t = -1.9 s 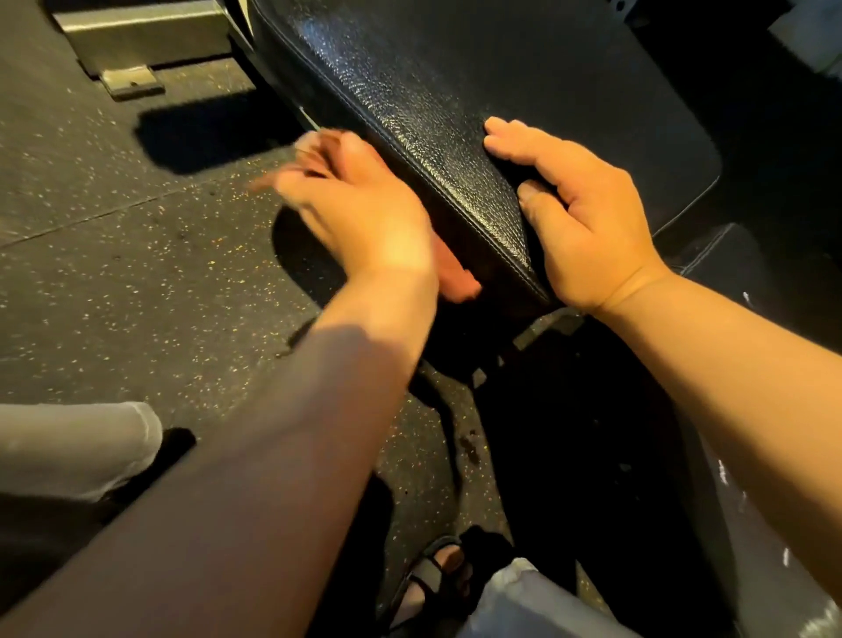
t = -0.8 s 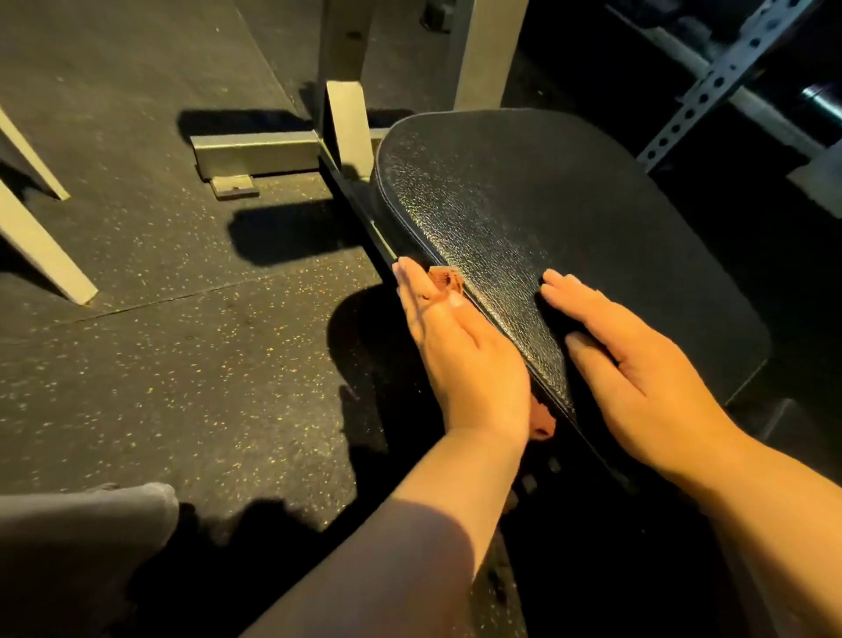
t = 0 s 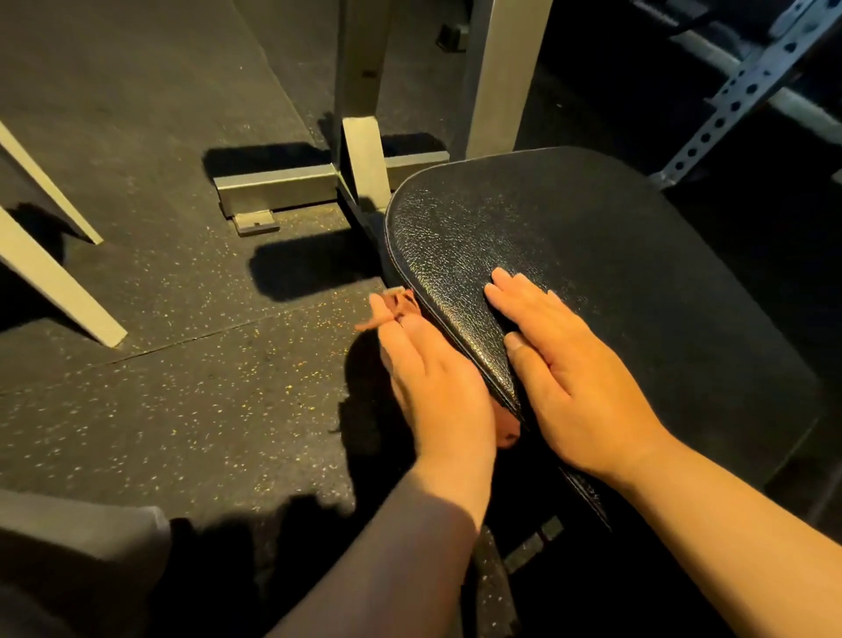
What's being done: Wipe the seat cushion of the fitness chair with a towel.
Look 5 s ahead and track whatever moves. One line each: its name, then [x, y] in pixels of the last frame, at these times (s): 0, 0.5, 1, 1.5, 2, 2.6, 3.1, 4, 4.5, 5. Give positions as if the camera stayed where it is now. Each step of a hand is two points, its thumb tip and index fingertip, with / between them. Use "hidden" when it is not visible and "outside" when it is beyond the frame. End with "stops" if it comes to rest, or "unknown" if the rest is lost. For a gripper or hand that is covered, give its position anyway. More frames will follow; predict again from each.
small orange towel: [500, 418] [474, 390] [484, 395] [484, 398] [479, 384] [510, 433] [466, 372] [448, 349] [410, 285] [460, 169]
left hand: [401, 304]/[382, 286] [380, 276]/[391, 260] [388, 293]/[381, 276] [389, 295]/[374, 276] [480, 385]/[442, 351] [407, 310]/[393, 293] [370, 264]/[382, 254] [459, 363]/[410, 326] [422, 300]/[392, 280] [442, 188]/[434, 179]
right hand: [515, 336]/[488, 283] [514, 337]/[488, 283] [517, 336]/[489, 285] [517, 335]/[487, 284] [516, 337]/[489, 286] [516, 336]/[488, 285] [515, 334]/[489, 283] [503, 343]/[486, 288] [495, 352]/[479, 289] [530, 327]/[530, 282]

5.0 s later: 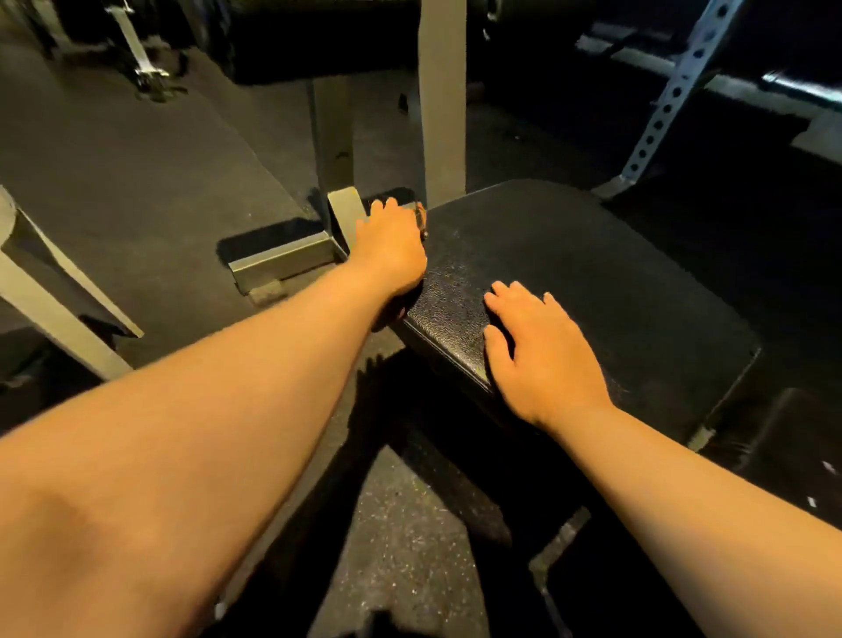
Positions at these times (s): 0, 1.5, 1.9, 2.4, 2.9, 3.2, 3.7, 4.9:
small orange towel: [420, 218] [520, 297] [645, 401] [678, 387] [607, 324] [475, 239] [508, 230] [596, 227]
left hand: [408, 235]/[402, 229] [494, 324]/[538, 310] [594, 407]/[638, 381] [653, 424]/[674, 381] [588, 351]/[604, 328] [451, 270]/[487, 249] [467, 259]/[518, 254] [577, 248]/[599, 240]
right hand: [491, 326]/[488, 292] [648, 385]/[643, 365] [669, 396]/[662, 362] [703, 437]/[686, 373] [617, 353]/[611, 312] [594, 341]/[606, 304] [602, 315]/[615, 281] [655, 314]/[660, 267]

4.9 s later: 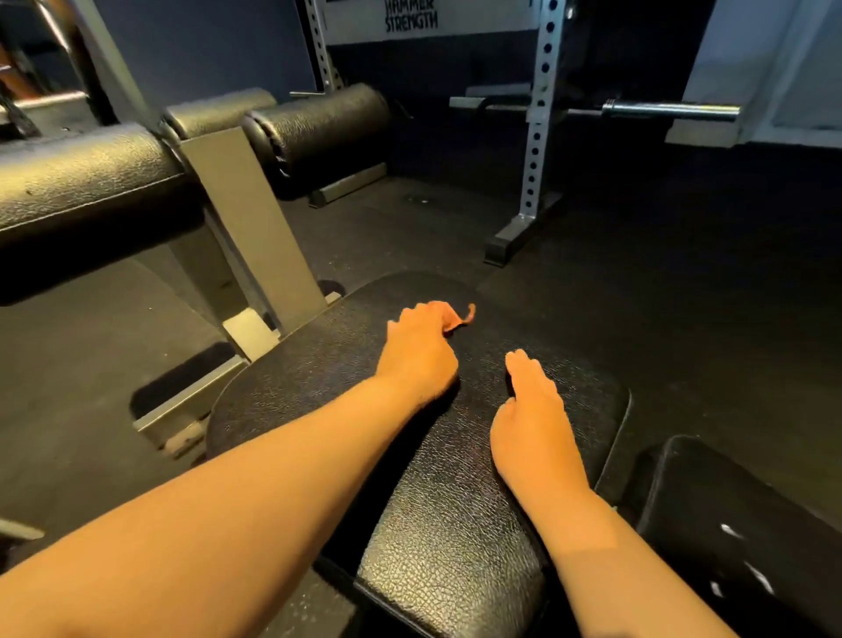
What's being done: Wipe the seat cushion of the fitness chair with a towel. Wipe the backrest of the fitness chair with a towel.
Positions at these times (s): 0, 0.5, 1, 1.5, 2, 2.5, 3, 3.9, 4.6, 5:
small orange towel: [446, 317] [529, 336] [389, 383] [313, 345] [325, 326] [350, 326] [439, 400] [533, 465] [723, 616] outside
left hand: [434, 344]/[455, 328] [534, 351]/[536, 339] [322, 391]/[341, 354] [310, 390]/[330, 370] [297, 398]/[319, 382] [298, 398]/[321, 386] [309, 395]/[324, 375] [478, 501]/[491, 486] outside [648, 612]/[654, 548]
right hand: [514, 401]/[508, 348] [551, 390]/[548, 361] [406, 400]/[392, 358] [330, 358]/[303, 336] [346, 329]/[322, 309] [373, 334]/[347, 314] [465, 407]/[440, 372] [570, 493]/[537, 439] outside/[685, 591] outside/[743, 627]

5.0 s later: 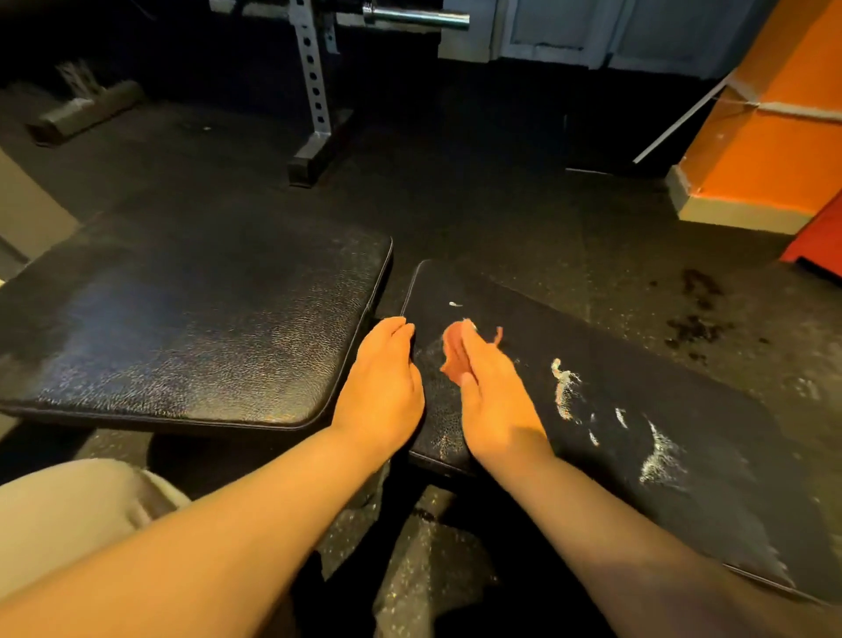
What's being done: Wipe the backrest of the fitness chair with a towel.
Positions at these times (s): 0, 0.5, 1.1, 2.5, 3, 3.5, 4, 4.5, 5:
small orange towel: [455, 351] [459, 359] [491, 318] [448, 379] [472, 389] [535, 385] [519, 386] [468, 415] [524, 418]
left hand: [404, 361]/[406, 326] [409, 347]/[413, 308] [408, 343]/[411, 302] [426, 345]/[416, 304] [430, 362]/[423, 328] [439, 378]/[436, 339] [445, 391]/[443, 351] [437, 403]/[441, 354] [447, 436]/[470, 389]
right hand: [474, 383]/[446, 340] [479, 381]/[458, 344] [508, 332]/[487, 311] [460, 391]/[433, 354] [502, 420]/[470, 380] [555, 432]/[521, 396] [534, 434]/[503, 387] [487, 441]/[458, 391] [530, 437]/[538, 397]

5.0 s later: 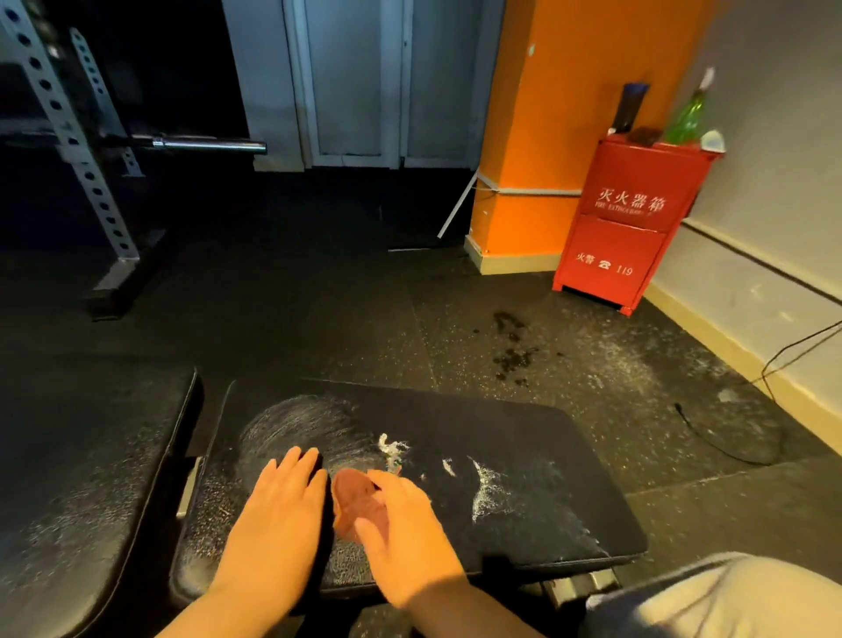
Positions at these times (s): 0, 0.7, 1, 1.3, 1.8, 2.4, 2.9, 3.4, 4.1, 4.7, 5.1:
small orange towel: [355, 502] [366, 485] [399, 479] [348, 493] [392, 448] [591, 422] [557, 456] [556, 449] [571, 467] [551, 462] [545, 466]
left hand: [292, 551]/[306, 491] [348, 517]/[362, 472] [383, 439]/[394, 428] [339, 414]/[358, 426] [335, 434]/[350, 408] [549, 422]/[545, 380] [517, 512]/[509, 495] [516, 545]/[506, 529] [522, 533]/[515, 520] [524, 542]/[520, 530] [523, 537]/[520, 519]
right hand: [363, 520]/[365, 476] [381, 469]/[375, 482] [413, 405]/[374, 425] [390, 432]/[382, 455] [434, 414]/[437, 421] [629, 475]/[630, 486] [551, 475]/[547, 463] [534, 468]/[531, 453] [576, 500]/[566, 485] [545, 493]/[538, 478] [538, 488]/[532, 466]

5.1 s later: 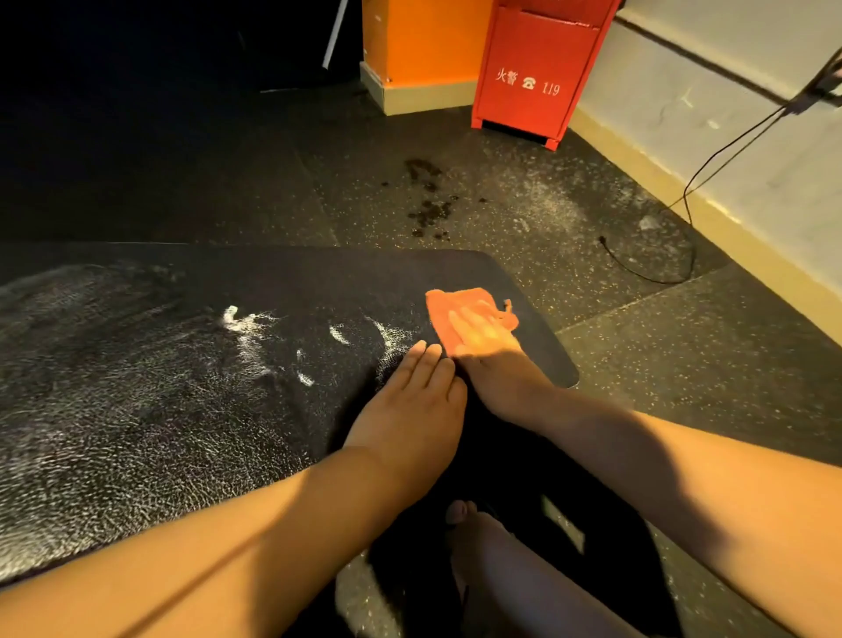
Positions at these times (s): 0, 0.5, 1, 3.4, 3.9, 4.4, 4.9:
small orange towel: [464, 317] [470, 323] [477, 333] hidden [469, 282] [452, 290] [465, 314]
left hand: [440, 404]/[439, 382] [446, 399]/[455, 364] [448, 397]/[458, 359] unknown
right hand: [458, 343]/[451, 321] [486, 365]/[471, 347] [495, 375]/[480, 356] unknown

